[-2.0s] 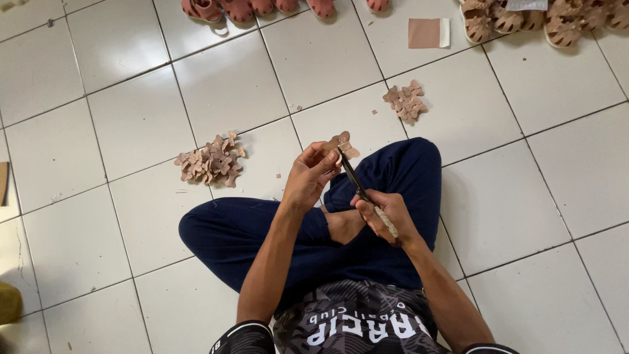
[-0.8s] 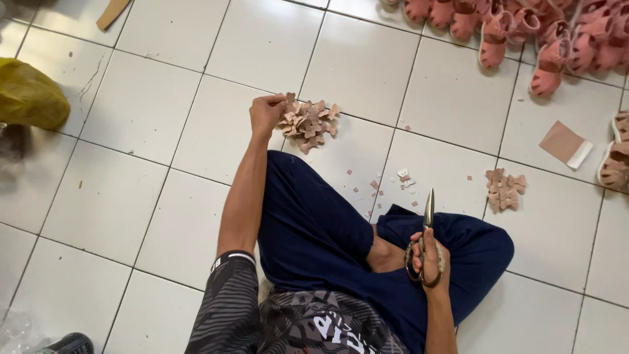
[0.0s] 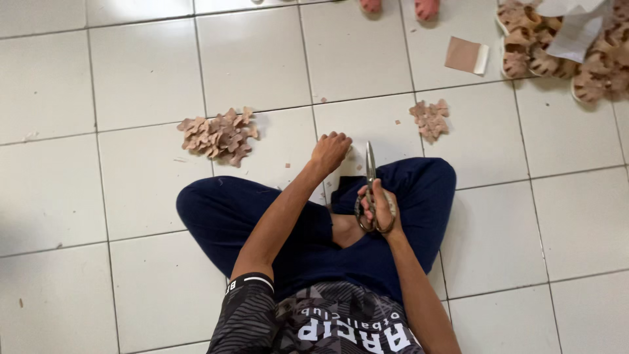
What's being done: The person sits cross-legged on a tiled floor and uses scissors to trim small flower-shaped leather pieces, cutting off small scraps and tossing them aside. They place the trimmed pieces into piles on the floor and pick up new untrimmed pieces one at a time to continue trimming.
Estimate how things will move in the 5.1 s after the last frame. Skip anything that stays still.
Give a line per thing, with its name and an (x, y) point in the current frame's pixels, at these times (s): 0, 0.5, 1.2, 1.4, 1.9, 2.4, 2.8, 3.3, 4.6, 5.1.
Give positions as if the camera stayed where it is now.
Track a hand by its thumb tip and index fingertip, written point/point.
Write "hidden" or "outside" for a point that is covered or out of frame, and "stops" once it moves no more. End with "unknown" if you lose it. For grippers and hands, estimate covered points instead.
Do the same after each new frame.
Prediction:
large metal scissors: (371, 188) (392, 179) (420, 173) (422, 176) (414, 181) (413, 176) (402, 182) (390, 213) (389, 209) (370, 204)
tan leather flower piece: (348, 150) (350, 168) (359, 173) (359, 170) (361, 179) (352, 177) (355, 184) (340, 175) (279, 151) (204, 115)
left hand: (344, 154)/(346, 143) (359, 173)/(356, 168) (372, 181)/(363, 167) (377, 185)/(376, 174) (377, 193)/(377, 190) (370, 186)/(368, 189) (372, 190)/(370, 194) (356, 176)/(356, 170) (276, 151)/(277, 151) (198, 112)/(180, 107)
right hand: (378, 180)/(361, 194) (379, 178)/(371, 176) (392, 184)/(393, 175) (387, 185)/(394, 176) (391, 194)/(392, 184) (386, 186)/(391, 174) (382, 192)/(386, 179) (377, 223)/(381, 211) (380, 212)/(380, 223) (366, 200)/(360, 213)

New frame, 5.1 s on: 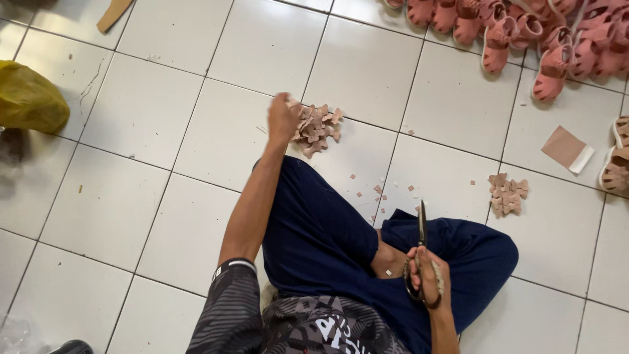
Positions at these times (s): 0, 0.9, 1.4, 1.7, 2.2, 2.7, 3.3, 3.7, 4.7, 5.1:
large metal scissors: (423, 252) (476, 279) (483, 285) (484, 283) (519, 295) (523, 283) (466, 296) (456, 301) (450, 296) (449, 296)
tan leather flower piece: hidden hidden hidden (512, 196) (507, 234) (486, 254) (480, 247) (473, 255) (307, 124) hidden
tan leather flower piece: hidden hidden hidden (507, 199) (501, 235) (483, 249) (484, 239) (475, 249) stops
left hand: (300, 100)/(288, 89) (401, 196)/(405, 166) (511, 208)/(517, 195) (520, 213)/(521, 198) (507, 230)/(503, 232) (491, 251)/(490, 253) (482, 242)/(485, 242) (478, 251)/(477, 252) (308, 132)/(302, 119) (335, 146)/(336, 138)
right hand: (421, 247)/(407, 256) (485, 281)/(456, 276) (493, 289)/(466, 277) (488, 283)/(464, 276) (502, 276)/(508, 277) (503, 267)/(501, 265) (456, 302)/(444, 297) (446, 301)/(441, 310) (468, 292)/(434, 293) (466, 292)/(432, 291)

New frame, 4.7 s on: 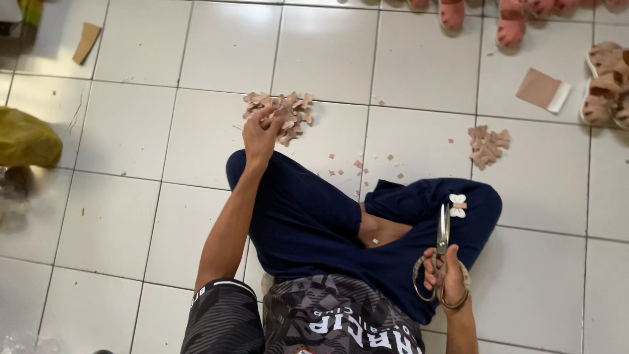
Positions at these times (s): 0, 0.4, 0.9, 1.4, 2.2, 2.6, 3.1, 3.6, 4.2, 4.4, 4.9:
large metal scissors: (442, 254) (441, 253) (469, 275) (463, 269) (465, 277) (463, 274) stops
tan leather flower piece: (457, 206) (457, 206) (458, 217) (464, 215) (461, 220) (464, 220) (465, 212) (463, 220) (451, 217) stops
left hand: (278, 119)/(271, 109) (308, 129)/(308, 122) (448, 216)/(467, 212) (461, 210)/(464, 213) (462, 216)/(461, 217) (468, 215)/(471, 213) (468, 210)/(470, 213) (464, 216)/(468, 214) (453, 216)/(456, 214) stops
right hand: (458, 246)/(427, 254) (456, 246)/(426, 252) (480, 276)/(450, 266) (451, 268)/(450, 262) (485, 291)/(441, 286) (451, 277)/(445, 273) (450, 279)/(445, 270) (451, 279)/(446, 274) (455, 283)/(439, 285) (458, 283)/(439, 285) (449, 276)/(444, 284)

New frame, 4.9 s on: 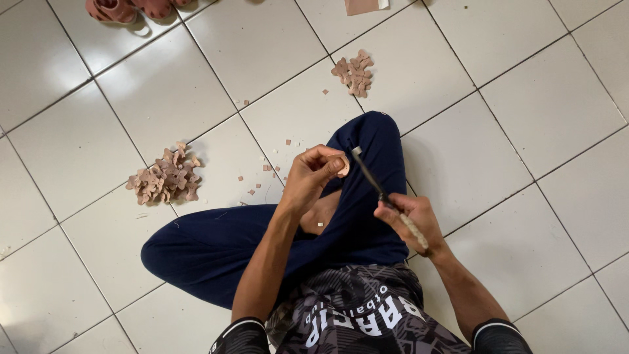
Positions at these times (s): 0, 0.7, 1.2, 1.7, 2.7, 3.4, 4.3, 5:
large metal scissors: (385, 200) (346, 181) (306, 199) (330, 193) (383, 159) (364, 168) (363, 179) (372, 181)
tan leather flower piece: (341, 166) (141, 186) hidden hidden hidden hidden hidden hidden
tan leather flower piece: hidden hidden hidden hidden (342, 74) (333, 124) (326, 136) (342, 139)
tan leather flower piece: hidden hidden hidden hidden (347, 72) (342, 113) (336, 121) (354, 132)
left hand: (343, 161)/(344, 158) (153, 185)/(142, 179) (251, 173)/(257, 161) (264, 173)/(260, 161) (362, 80)/(346, 58) (331, 122)/(333, 117) (326, 134)/(328, 128) (342, 138)/(342, 132)
right hand: (377, 210)/(382, 216) (341, 179)/(342, 194) (310, 188)/(306, 210) (333, 184)/(327, 203) (379, 158)/(368, 168) (357, 178)/(352, 180) (354, 189)/(351, 189) (365, 190)/(362, 195)

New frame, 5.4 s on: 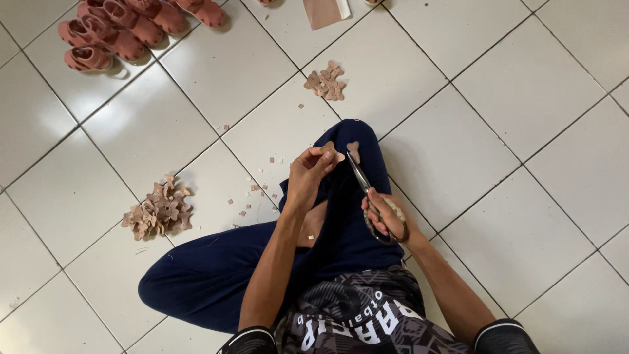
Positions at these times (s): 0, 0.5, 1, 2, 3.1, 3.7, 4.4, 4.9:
large metal scissors: (369, 193) (371, 191) (374, 184) (387, 169) (368, 174) (367, 167) (356, 205) (353, 202)
tan leather flower piece: (332, 152) (264, 175) (144, 210) hidden hidden hidden hidden hidden
tan leather flower piece: (354, 151) (354, 151) (354, 151) (334, 161) (336, 172) (325, 170) (313, 178) (309, 176)
left hand: (329, 153)/(330, 152) (263, 176)/(256, 173) (157, 201)/(132, 209) (331, 165)/(333, 165) (333, 177)/(334, 173) (319, 170)/(323, 162) (310, 174)/(310, 168) (305, 174)/(304, 171)
right hand: (373, 189)/(365, 211) (378, 181)/(365, 202) (376, 170)/(368, 193) (360, 182)/(368, 171) (343, 179)/(353, 173) (352, 182)/(356, 171) (348, 220)/(353, 215) (347, 213)/(357, 220)

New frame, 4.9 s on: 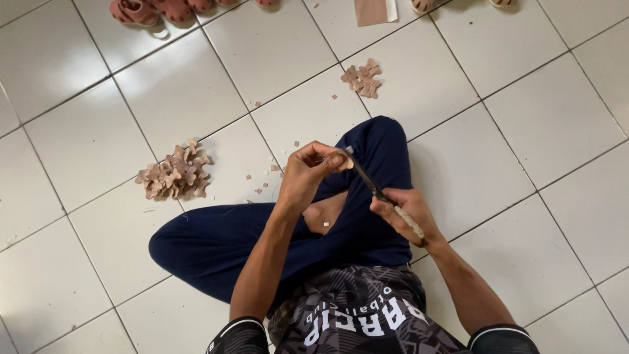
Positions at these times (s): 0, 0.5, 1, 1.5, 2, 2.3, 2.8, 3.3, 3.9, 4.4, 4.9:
large metal scissors: (379, 196) (358, 181) (329, 194) (360, 182) (393, 165) (390, 161) (416, 117) (381, 171) (382, 176) (388, 196) (384, 185)
tan leather flower piece: (344, 161) (156, 176) hidden hidden hidden hidden hidden hidden hidden hidden hidden
tan leather flower piece: hidden hidden hidden hidden hidden (356, 77) (374, 133) (349, 124) (350, 136) (360, 152) (230, 173)
tan leather flower piece: hidden hidden hidden hidden hidden (361, 80) (382, 128) (358, 117) (362, 127) (373, 147) (373, 147)
left hand: (340, 159)/(338, 156) (168, 176)/(156, 173) (240, 164)/(240, 151) (281, 164)/(280, 160) (365, 88)/(366, 68) (370, 92)/(367, 85) (379, 125)/(377, 131) (349, 122)/(351, 122) (352, 133)/(350, 133) (359, 146)/(361, 151) (230, 170)/(227, 166)
right hand: (373, 205)/(378, 214) (355, 176)/(353, 194) (333, 186)/(325, 208) (366, 176)/(358, 197) (396, 164)/(378, 173) (388, 162)/(375, 170) (389, 124)/(398, 118) (372, 184)/(375, 177) (375, 189)/(375, 189) (386, 195)/(384, 214) (385, 178)/(375, 196)

